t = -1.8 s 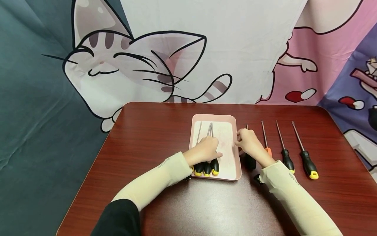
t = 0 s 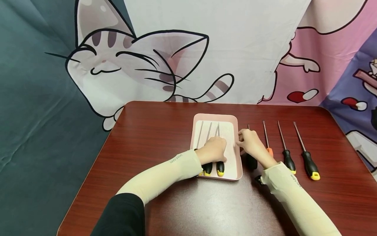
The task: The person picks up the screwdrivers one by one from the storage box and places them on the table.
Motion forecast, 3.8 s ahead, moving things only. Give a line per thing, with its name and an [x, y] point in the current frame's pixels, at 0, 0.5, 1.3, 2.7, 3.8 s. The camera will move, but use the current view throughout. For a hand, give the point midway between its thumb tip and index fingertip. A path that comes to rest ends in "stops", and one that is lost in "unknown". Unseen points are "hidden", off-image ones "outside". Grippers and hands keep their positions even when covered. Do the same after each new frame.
black and yellow screwdriver: [220, 154] [221, 154] [222, 154] [219, 149] [209, 143]
left hand: [224, 157] [223, 157] [222, 157] [218, 152] [206, 147]

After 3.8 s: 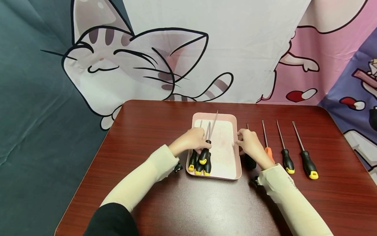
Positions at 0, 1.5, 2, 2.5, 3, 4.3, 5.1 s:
black and yellow screwdriver: [208, 143] [191, 137] [185, 136] [180, 138] [179, 140] [176, 144] [175, 146]
left hand: [205, 147] [190, 143] [184, 141] [179, 144] [177, 145] [174, 150] [172, 151]

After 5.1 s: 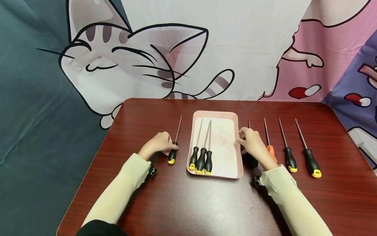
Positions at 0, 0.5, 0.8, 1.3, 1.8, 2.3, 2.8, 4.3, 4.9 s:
left hand: [173, 150] [173, 150] [174, 150] [175, 146] [177, 143] [187, 141] [197, 144] [215, 149] [217, 158]

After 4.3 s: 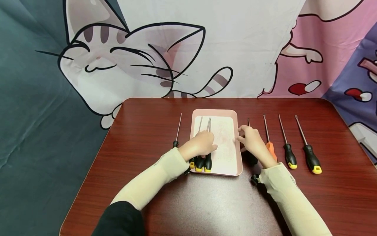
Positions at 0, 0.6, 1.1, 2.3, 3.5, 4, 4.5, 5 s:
black and yellow screwdriver: [209, 152] [211, 151] [212, 151] [215, 149] [212, 146] [211, 145] [209, 143] [207, 142]
left hand: [214, 147] [216, 156] [216, 155] [215, 152] [213, 149] [211, 148] [207, 147] [204, 147]

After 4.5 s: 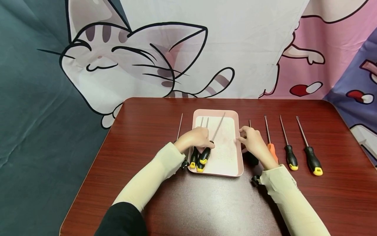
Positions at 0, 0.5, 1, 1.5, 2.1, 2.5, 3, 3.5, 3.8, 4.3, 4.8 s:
black and yellow screwdriver: [210, 143] [207, 143] [203, 143] [194, 140] [179, 139] [171, 137] [165, 138] [160, 139] stops
left hand: [208, 147] [206, 147] [202, 146] [194, 144] [181, 144] [174, 142] [167, 142] [163, 143] [160, 145] stops

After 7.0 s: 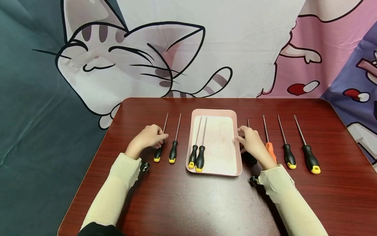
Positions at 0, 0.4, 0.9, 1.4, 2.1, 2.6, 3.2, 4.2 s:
left hand: [164, 139] [171, 137] [180, 138] [193, 138] [203, 141] [201, 145] [204, 144] [205, 147]

